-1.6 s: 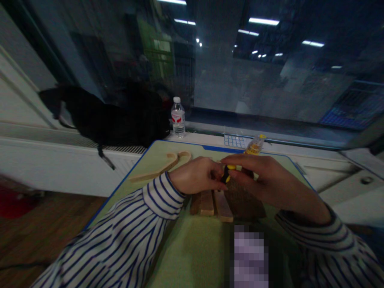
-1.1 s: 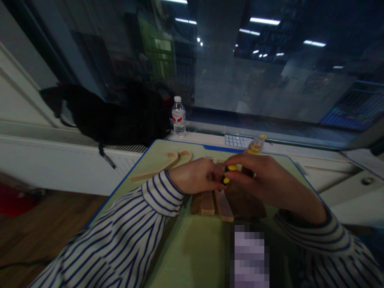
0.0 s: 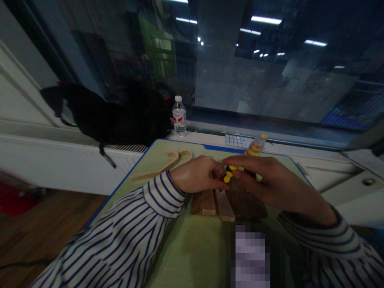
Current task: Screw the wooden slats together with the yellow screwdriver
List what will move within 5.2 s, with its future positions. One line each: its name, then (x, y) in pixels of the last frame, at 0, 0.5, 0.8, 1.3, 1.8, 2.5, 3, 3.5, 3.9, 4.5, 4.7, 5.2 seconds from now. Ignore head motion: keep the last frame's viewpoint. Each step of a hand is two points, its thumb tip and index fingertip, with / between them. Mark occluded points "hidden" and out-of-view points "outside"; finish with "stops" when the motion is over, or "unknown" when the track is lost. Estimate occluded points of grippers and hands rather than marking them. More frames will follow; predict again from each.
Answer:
right hand: (238, 176)/(219, 165) (232, 178)/(225, 170) (230, 179)/(231, 172) (232, 172)/(228, 157) (235, 172)/(220, 166) (231, 174)/(229, 167) (237, 175)/(220, 165) (231, 175)/(225, 166) (231, 174)/(228, 167) (238, 176)/(220, 162) (235, 175)/(218, 164) (228, 178)/(226, 171)

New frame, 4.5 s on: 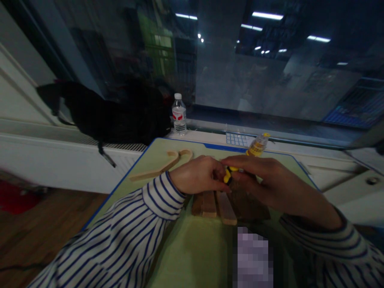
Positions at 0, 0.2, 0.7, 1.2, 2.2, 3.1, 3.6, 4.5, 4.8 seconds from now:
yellow and black screwdriver: (229, 174) (228, 174) (231, 174) (234, 172) (232, 175) (230, 168) (232, 162) (229, 158) (229, 158)
wooden slat assembly on dark base: (226, 200) (226, 200) (227, 200) (227, 200) (226, 200) (225, 198) (226, 189) stops
left hand: (230, 190)/(224, 184) (228, 188)/(225, 184) (224, 189)/(219, 193) (229, 190)/(223, 186) (225, 190)/(222, 193) (225, 186)/(224, 187) (227, 181)/(231, 182) (233, 182)/(229, 174) (232, 183)/(227, 174)
right hand: (238, 179)/(219, 164) (235, 177)/(217, 166) (227, 181)/(225, 173) (228, 176)/(227, 169) (231, 180)/(226, 172) (237, 174)/(220, 156) (239, 170)/(223, 157) (232, 166)/(221, 153) (233, 166)/(222, 153)

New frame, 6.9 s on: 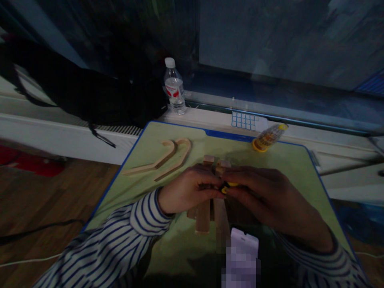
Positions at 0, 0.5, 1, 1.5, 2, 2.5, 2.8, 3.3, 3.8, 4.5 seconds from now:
right hand: (232, 195)/(218, 179) (227, 196)/(220, 183) (230, 195)/(218, 170) (233, 193)/(217, 178) (228, 193)/(221, 180) (230, 199)/(215, 175) (235, 197)/(215, 182) (232, 198)/(217, 183) (229, 197)/(224, 185) (235, 202)/(218, 177)

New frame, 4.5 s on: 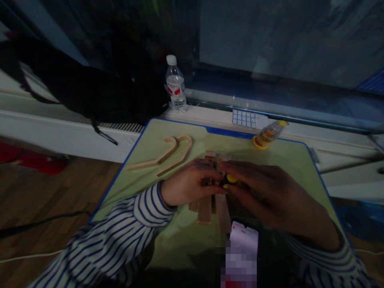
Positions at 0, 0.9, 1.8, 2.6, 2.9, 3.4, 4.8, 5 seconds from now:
wooden slat assembly on dark base: (221, 198) (220, 194) (221, 193) (221, 192) (221, 193) (221, 191) (221, 192) (221, 194)
left hand: (228, 192)/(225, 187) (207, 192)/(209, 188) (209, 172)/(200, 168) (212, 172)/(209, 166) (211, 172)/(208, 167) (210, 172)/(209, 165) (212, 176)/(210, 173) (218, 195)/(224, 185)
right hand: (235, 193)/(219, 169) (235, 193)/(216, 179) (234, 195)/(216, 178) (232, 191)/(215, 178) (233, 196)/(222, 180) (231, 195)/(222, 177) (228, 196)/(222, 178) (230, 197)/(222, 175)

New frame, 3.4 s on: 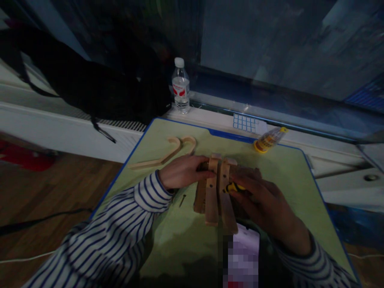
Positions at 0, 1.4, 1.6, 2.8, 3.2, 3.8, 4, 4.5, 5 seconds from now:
yellow and black screwdriver: (235, 187) (237, 188) (236, 187) (234, 180) (237, 179) (238, 181) (234, 186) stops
left hand: (215, 174)/(212, 167) (217, 178)/(214, 175) (224, 196)/(229, 188) (228, 190)/(230, 189) (227, 188)/(233, 195) (230, 192)/(231, 186) (229, 192)/(232, 186) (227, 192)/(232, 189) (230, 192)/(229, 185)
right hand: (237, 197)/(230, 179) (235, 198)/(230, 180) (237, 199)/(231, 177) (238, 188)/(230, 176) (238, 188)/(232, 180) (239, 194)/(231, 172) (244, 195)/(232, 179) (242, 196)/(227, 177) (245, 193)/(230, 173)

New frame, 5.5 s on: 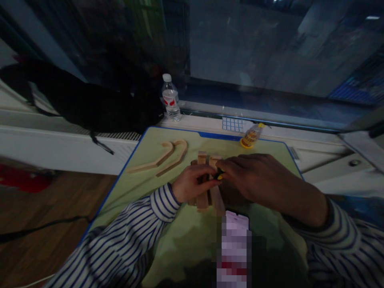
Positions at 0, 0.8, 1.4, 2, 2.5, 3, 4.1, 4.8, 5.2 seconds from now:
left hand: (219, 184)/(218, 178) (219, 184)/(216, 180) (215, 183)/(217, 180) (206, 168)/(209, 153) (205, 168)/(205, 152) (206, 169)/(205, 152) (218, 185)/(220, 179) (217, 183)/(219, 184) (217, 184)/(223, 183)
right hand: (228, 179)/(217, 167) (225, 182)/(215, 170) (221, 184)/(215, 168) (219, 184)/(213, 171) (218, 184)/(215, 173) (222, 178)/(226, 175) (222, 182)/(209, 163) (219, 183)/(210, 170) (218, 180)/(218, 173)

